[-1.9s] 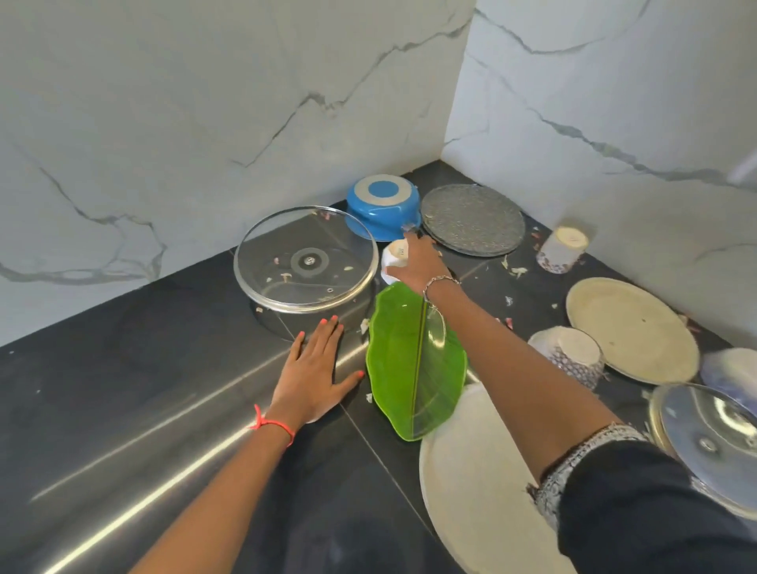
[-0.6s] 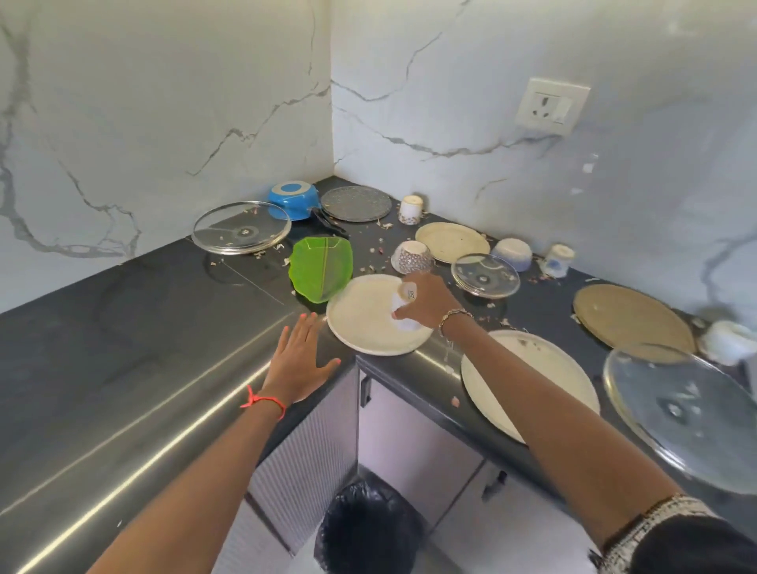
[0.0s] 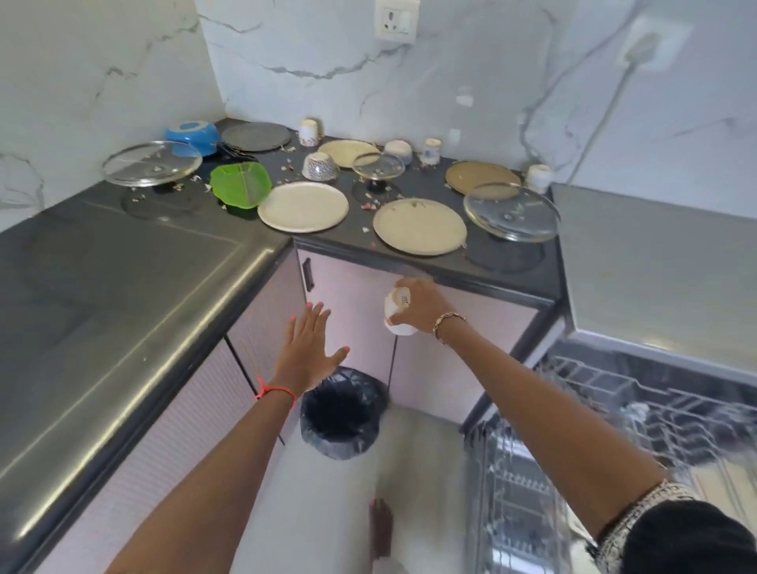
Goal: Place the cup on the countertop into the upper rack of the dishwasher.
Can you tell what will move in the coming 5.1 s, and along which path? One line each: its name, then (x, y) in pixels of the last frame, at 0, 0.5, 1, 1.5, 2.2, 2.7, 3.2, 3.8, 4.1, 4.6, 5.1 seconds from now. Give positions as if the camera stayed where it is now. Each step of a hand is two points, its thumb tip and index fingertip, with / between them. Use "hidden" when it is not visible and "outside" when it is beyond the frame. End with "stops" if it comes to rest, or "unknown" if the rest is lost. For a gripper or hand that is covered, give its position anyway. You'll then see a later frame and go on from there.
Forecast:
small white cup: (400, 311) (501, 450) outside outside (663, 471) (621, 464) (613, 468) (621, 474) stops
left hand: (345, 342)/(324, 305) (437, 463)/(406, 401) (600, 573)/(557, 493) outside/(641, 527) (612, 489)/(571, 437) (581, 472)/(556, 432) (579, 473)/(556, 433) (593, 475)/(562, 432) (619, 494)/(579, 439) (558, 544)/(534, 474) (421, 405)/(401, 349)
right hand: (389, 322)/(396, 284) (485, 460)/(491, 407) outside/(654, 529) outside (648, 477)/(655, 450) (606, 469)/(621, 444) (601, 475)/(616, 450) (635, 477)/(647, 457) (655, 499)/(652, 480) (625, 524)/(609, 481) (488, 400)/(490, 366)

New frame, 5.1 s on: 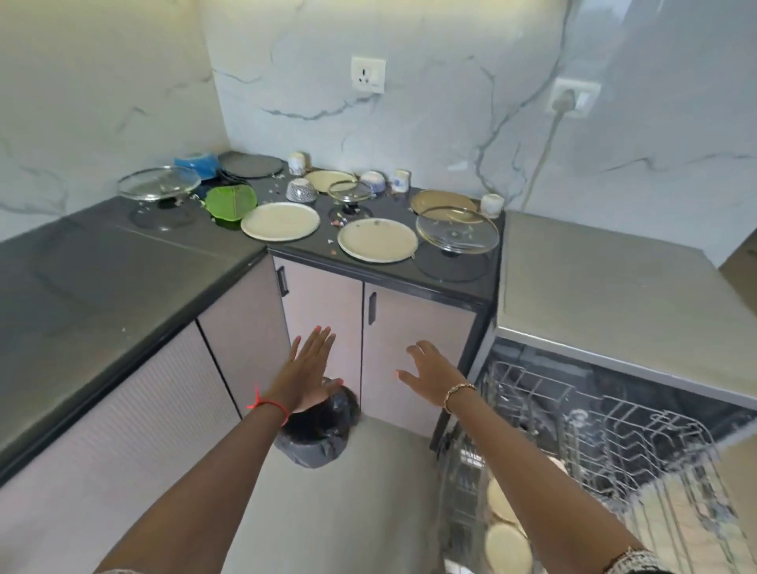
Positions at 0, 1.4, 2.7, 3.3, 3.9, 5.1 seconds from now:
white teacup: (492, 206) (492, 206) (490, 193) (467, 193) (450, 267) (615, 564)
left hand: (341, 372)/(330, 326) (402, 213)/(395, 193) (407, 212)/(401, 194) (387, 225)/(380, 205) (376, 290)/(369, 261) (510, 551)/(485, 477)
right hand: (398, 370)/(408, 347) (471, 192)/(473, 187) (483, 196)/(495, 181) (456, 198)/(470, 180) (435, 275)/(455, 251) outside/(597, 517)

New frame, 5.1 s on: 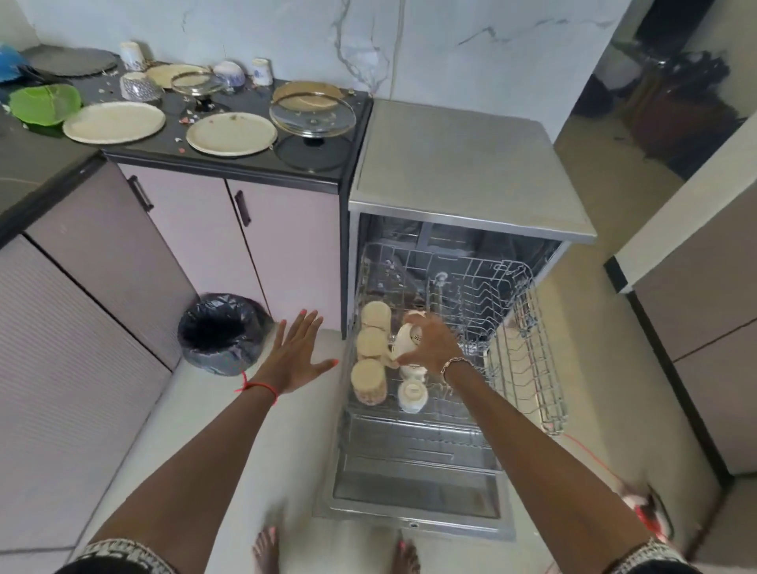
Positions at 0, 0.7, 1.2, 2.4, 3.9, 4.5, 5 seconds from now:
white teacup: (406, 343) (462, 324) (424, 286) (411, 300) (413, 299) (413, 299) hidden
left hand: (336, 356)/(320, 311) (381, 339)/(366, 302) (373, 295)/(362, 269) (367, 291)/(359, 270) (300, 335)/(280, 299) (146, 255)/(134, 231) (101, 182)/(93, 163)
right hand: (396, 364)/(405, 322) (458, 339)/(456, 309) (423, 295)/(424, 272) (402, 309)/(413, 285) (330, 321)/(338, 294) (197, 246)/(208, 225) (162, 179)/(173, 161)

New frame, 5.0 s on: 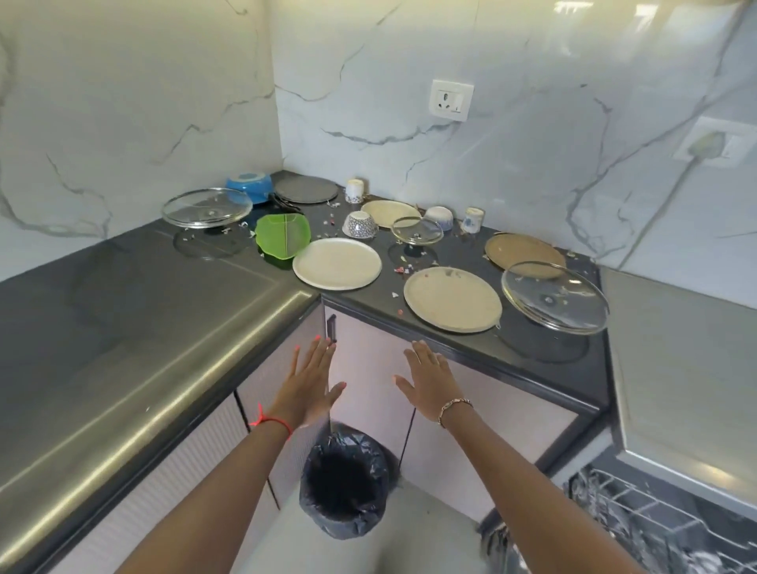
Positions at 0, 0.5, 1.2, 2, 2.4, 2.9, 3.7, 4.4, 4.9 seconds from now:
white cup with red floral rim: (355, 191) (355, 191) (355, 191) (351, 189) (351, 196) (363, 186) (379, 223) (418, 333) (459, 498)
left hand: (343, 381)/(330, 337) (350, 284)/(336, 262) (327, 229)/(320, 209) (340, 216)/(322, 205) (338, 219)/(323, 206) (324, 213)/(321, 196) (329, 241)/(327, 219) (353, 359)/(344, 319) (371, 527)/(359, 455)
right hand: (397, 373)/(407, 346) (392, 280)/(399, 266) (360, 209)/(366, 204) (349, 188)/(355, 178) (350, 196)/(348, 183) (359, 187)/(361, 172) (371, 225)/(378, 202) (411, 344)/(412, 308) (454, 525)/(457, 462)

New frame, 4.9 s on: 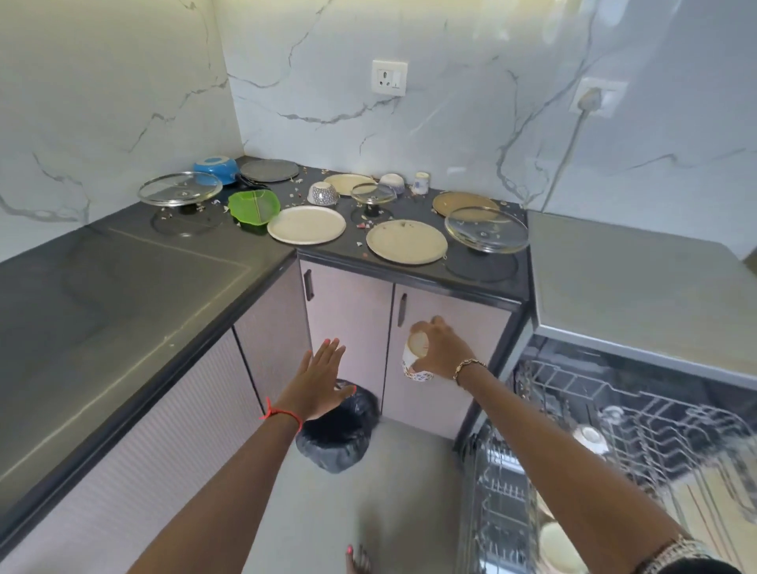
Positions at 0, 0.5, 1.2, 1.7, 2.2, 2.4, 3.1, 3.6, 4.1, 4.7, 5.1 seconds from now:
white cup with red floral rim: (416, 356) (497, 464) (625, 451) (607, 403) (583, 398) (581, 407) (579, 409) (581, 409) (578, 410) (585, 413) (585, 413)
left hand: (355, 380)/(341, 338) (432, 465)/(418, 409) (551, 458)/(532, 415) (551, 423)/(540, 388) (542, 421)/(544, 385) (540, 422)/(541, 386) (541, 421)/(536, 388) (545, 420)/(535, 389) (545, 421)/(541, 388) (554, 417)/(533, 387) (509, 407)/(489, 377)
right hand: (413, 368)/(412, 332) (489, 479)/(488, 427) (617, 467)/(617, 430) (603, 412)/(603, 390) (581, 406)/(579, 385) (577, 418)/(575, 395) (573, 420)/(579, 398) (575, 413)/(579, 399) (571, 417)/(578, 399) (573, 410)/(572, 395) (527, 406)/(525, 390)

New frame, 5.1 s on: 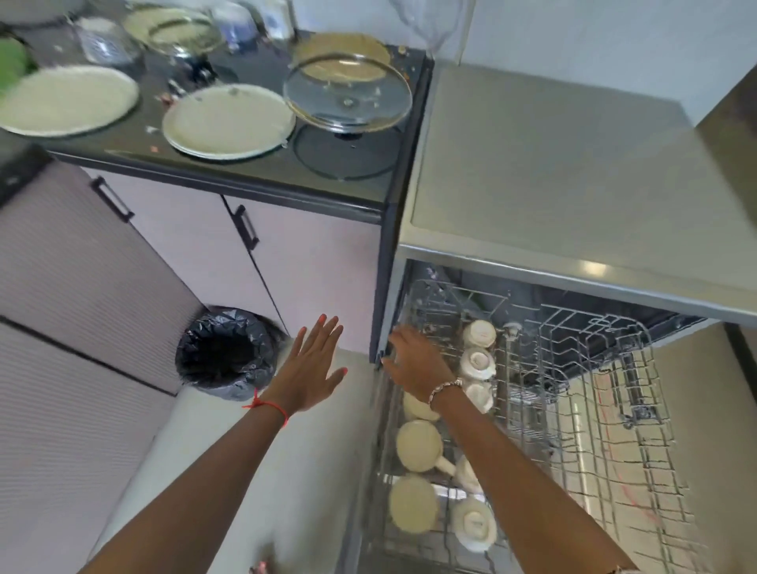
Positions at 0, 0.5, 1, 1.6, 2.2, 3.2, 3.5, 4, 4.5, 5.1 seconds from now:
white cup with blue flower print: (277, 18) (277, 18) (277, 18) (277, 18) (277, 18) (268, 15) (264, 2) (228, 48) (229, 156) (276, 386)
left hand: (347, 368)/(339, 321) (154, 304)/(157, 254) (117, 165)/(114, 123) (152, 82)/(153, 69) (175, 67)/(152, 38) (184, 57)/(156, 34) (167, 71)/(138, 36) (151, 93)/(137, 57) (152, 182)/(147, 137) (158, 401)/(167, 338)
right hand: (384, 355)/(389, 331) (229, 308)/(243, 283) (175, 125)/(186, 117) (226, 34)/(238, 39) outside (264, 13)/outside (258, 2)/outside (216, 51)/(222, 17) (213, 157)/(223, 118) (254, 397)/(272, 338)

